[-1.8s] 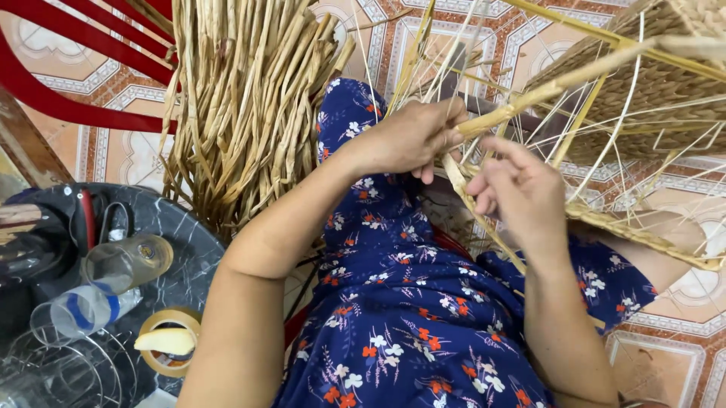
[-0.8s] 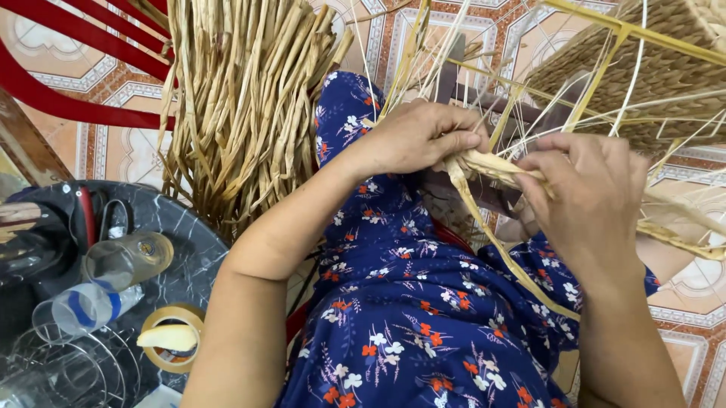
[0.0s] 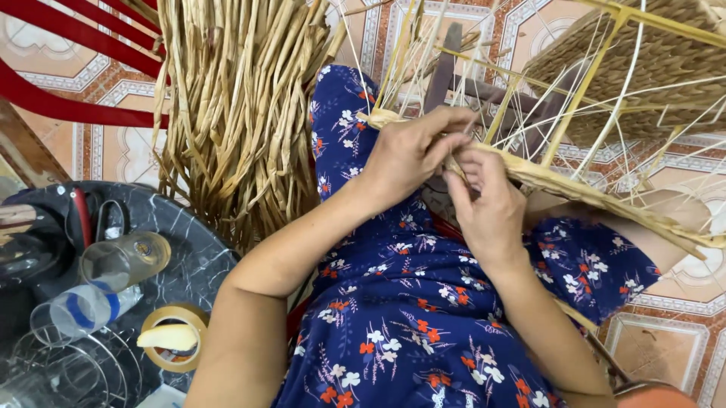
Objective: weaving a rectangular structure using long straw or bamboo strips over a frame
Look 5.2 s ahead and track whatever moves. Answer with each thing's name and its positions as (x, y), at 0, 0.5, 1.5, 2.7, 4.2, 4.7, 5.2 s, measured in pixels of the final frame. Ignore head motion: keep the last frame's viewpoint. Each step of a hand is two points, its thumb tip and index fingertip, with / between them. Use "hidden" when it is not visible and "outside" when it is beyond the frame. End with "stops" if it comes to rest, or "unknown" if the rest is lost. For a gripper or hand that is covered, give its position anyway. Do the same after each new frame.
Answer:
rectangular yellow weaving frame with white strings: (567, 113) (565, 113) (564, 107) (572, 106) (566, 99) (585, 105) (573, 101)
long dried straw strand: (579, 193) (614, 210) (481, 187) (480, 189) (552, 146) (604, 283) (650, 133)
shorter dried straw strand: (465, 181) (484, 166) (570, 201) (599, 195) (521, 186) (506, 207) (522, 213)
left hand: (468, 134)/(467, 113) (464, 160)/(464, 155) (469, 153)/(473, 143) (479, 142)/(485, 127) (494, 154)/(482, 141) (478, 160)/(480, 149) (500, 142)/(492, 142)
right hand: (445, 176)/(464, 156) (471, 162)/(479, 147) (509, 161)/(505, 150) (557, 178)/(530, 165) (543, 182)/(549, 169) (496, 168)/(493, 165) (521, 166)/(517, 140)

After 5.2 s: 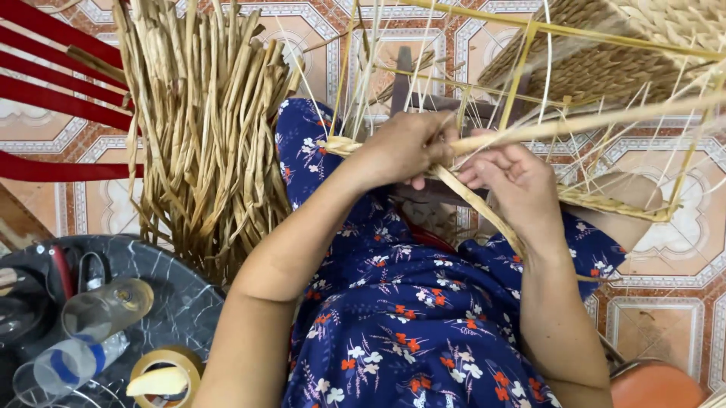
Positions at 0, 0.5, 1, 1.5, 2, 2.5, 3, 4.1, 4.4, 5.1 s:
rectangular yellow weaving frame with white strings: (508, 102) (512, 98) (503, 103) (509, 102) (509, 101) (508, 95) (506, 98) (505, 98) (501, 98) (486, 97)
long dried straw strand: (579, 122) (577, 176) (582, 236) (531, 186) (554, 191) (522, 176) (518, 183) (599, 240) (515, 215) (509, 234)
shorter dried straw strand: (482, 210) (466, 193) (476, 205) (503, 247) (492, 224) (508, 230) (502, 234) (532, 114) (505, 79) (555, 185)
left hand: (451, 147)/(445, 148) (430, 153)/(425, 132) (452, 161)/(454, 153) (468, 181)/(466, 171) (455, 173)/(452, 160) (471, 153)/(465, 152) (466, 146)/(478, 141) (474, 175)/(464, 159) (480, 147)/(467, 145) (451, 193)/(457, 153)
right hand: (473, 167)/(466, 143) (478, 158)/(491, 160) (487, 197)/(492, 187) (541, 193)/(540, 175) (483, 152)/(483, 135) (528, 182)/(533, 155) (514, 187)/(526, 183) (479, 158)/(467, 137) (516, 147)/(510, 127) (550, 179)/(551, 177)

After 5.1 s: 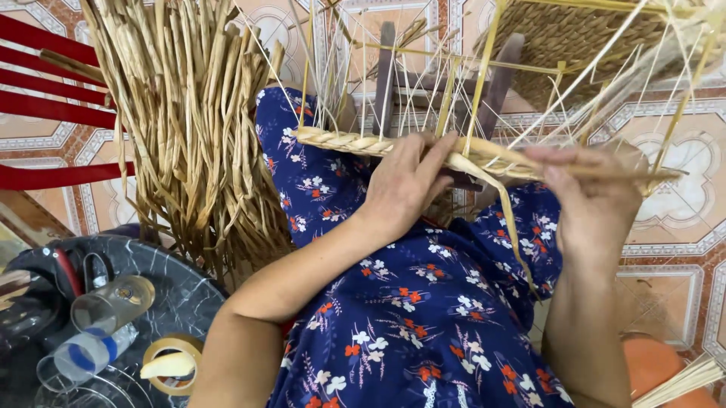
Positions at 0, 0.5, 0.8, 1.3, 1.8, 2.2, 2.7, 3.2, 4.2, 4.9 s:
rectangular yellow weaving frame with white strings: (481, 77) (483, 89) (482, 74) (483, 77) (470, 85) (469, 91) (467, 81) stops
long dried straw strand: (508, 221) (507, 233) (536, 198) (562, 179) (612, 119) (590, 157) (635, 213) (534, 208) (489, 187) (534, 200)
shorter dried straw strand: (556, 168) (543, 209) (600, 169) (502, 216) (502, 227) (505, 235) (518, 222) (515, 204) (523, 147) (556, 177)
left hand: (448, 180)/(452, 138) (442, 186)/(469, 151) (476, 164)/(475, 160) (476, 155)/(473, 153) (475, 146)/(467, 149) (472, 163)/(474, 162) (482, 151)/(492, 145) (479, 149)/(482, 146) (478, 158)/(481, 151) (487, 153)/(502, 77)
right hand: (551, 161)/(552, 159) (536, 237)/(516, 223) (600, 243)/(583, 237) (509, 160)/(499, 140) (495, 154)/(499, 142) (532, 160)/(530, 152) (619, 198)/(590, 192) (530, 247)/(517, 236) (510, 176)/(503, 161) (516, 167)/(529, 166)

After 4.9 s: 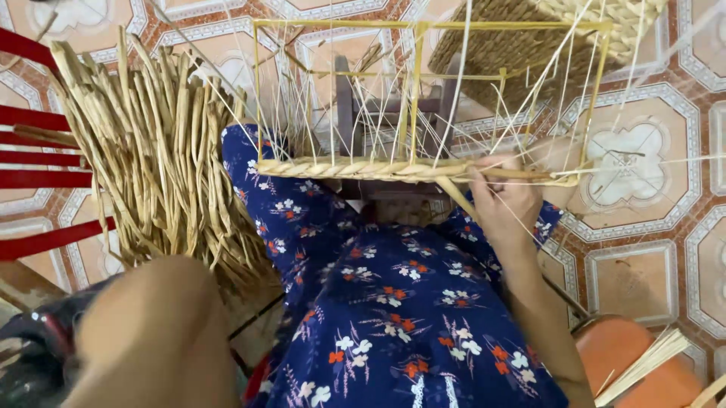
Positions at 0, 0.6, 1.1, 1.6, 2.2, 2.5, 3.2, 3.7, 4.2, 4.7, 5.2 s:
long dried straw strand: (457, 195) (457, 195) (457, 195) (457, 195) (486, 217) (510, 199) (545, 152) (543, 161) (575, 203) (528, 197) (490, 187)
shorter dried straw strand: (510, 173) (517, 174) (520, 175) (533, 177) (518, 190) (511, 197) (497, 211) (490, 208) (489, 206) (491, 210) (516, 147)
left hand: (427, 167)/(423, 102) (382, 175)/(382, 127) (376, 197)/(379, 143) (423, 261)/(436, 200) (467, 170)/(467, 162) (472, 182)/(475, 169) (470, 174)/(468, 161) (480, 173)/(473, 171) (480, 182)/(480, 158) (479, 163)/(480, 158) (481, 172)/(480, 167)
right hand: (473, 170)/(485, 167) (474, 173)/(484, 169) (475, 174)/(484, 170) (530, 180)/(537, 171) (530, 206)/(517, 202) (542, 221)/(534, 205) (524, 156)/(520, 154) (491, 172)/(499, 152) (501, 171)/(512, 169) (530, 222)/(500, 216) (519, 185)/(517, 164)

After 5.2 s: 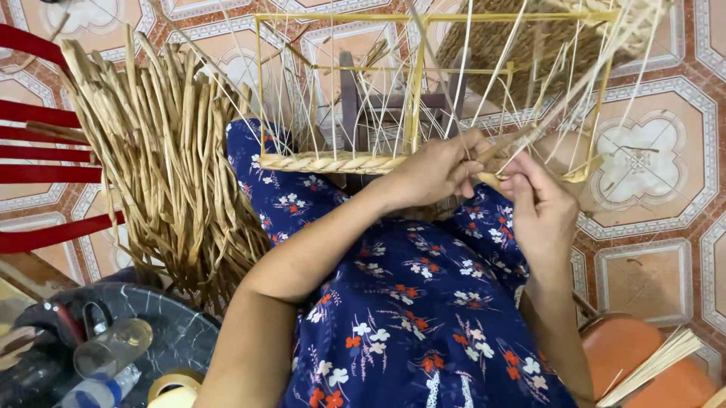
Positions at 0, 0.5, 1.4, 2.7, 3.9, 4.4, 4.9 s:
rectangular yellow weaving frame with white strings: (422, 93) (420, 94) (382, 133) (413, 130) (410, 112) stops
long dried straw strand: (490, 179) (504, 197) (498, 226) stops
shorter dried straw strand: (516, 138) (536, 162) (527, 196) (527, 196) (527, 196) (527, 196) hidden
dried straw strand with brown end: hidden hidden hidden hidden (102, 204) (86, 254) (334, 226)
left hand: (481, 163)/(480, 159) (494, 164)/(498, 150) (244, 105)/(250, 92) (67, 139)/(82, 140) outside (119, 269)/(161, 252) (314, 223)/(340, 222)
right hand: (519, 177)/(517, 155) (513, 164)/(527, 157) (589, 201)/(594, 191) (582, 200)/(594, 190) (682, 158)/(678, 144) (419, 231)/(393, 211) (374, 195)/(358, 183)

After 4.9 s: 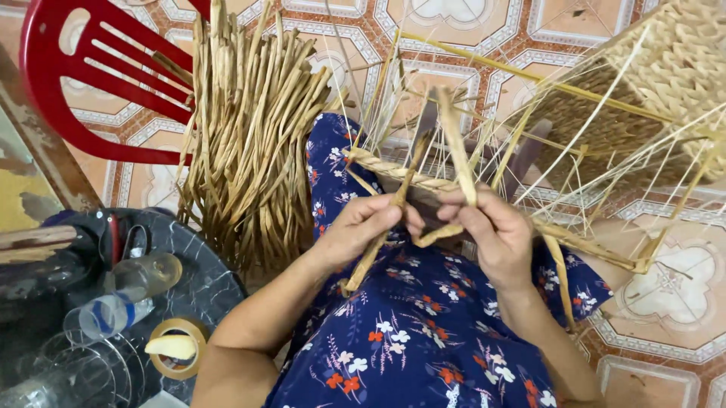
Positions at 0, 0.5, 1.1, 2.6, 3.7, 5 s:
rectangular yellow weaving frame with white strings: (516, 147) (516, 147) (516, 147) (511, 134) (507, 132) (496, 137)
long dried straw strand: (561, 278) (561, 278) hidden (558, 273) (555, 280) (542, 277)
dried straw strand with brown end: (414, 221) (493, 222) (526, 212) (641, 360) (574, 237) (620, 307)
left hand: (399, 212)/(417, 220) (487, 210)/(501, 201) (508, 218)/(518, 204) (539, 239)/(550, 222) (544, 240)/(545, 234) (544, 242)/(551, 240)
right hand: (464, 207)/(451, 191) (480, 236)/(484, 218) (548, 212)/(550, 204) (714, 353)/(721, 328) (559, 231)/(567, 222) (583, 231)/(589, 223)

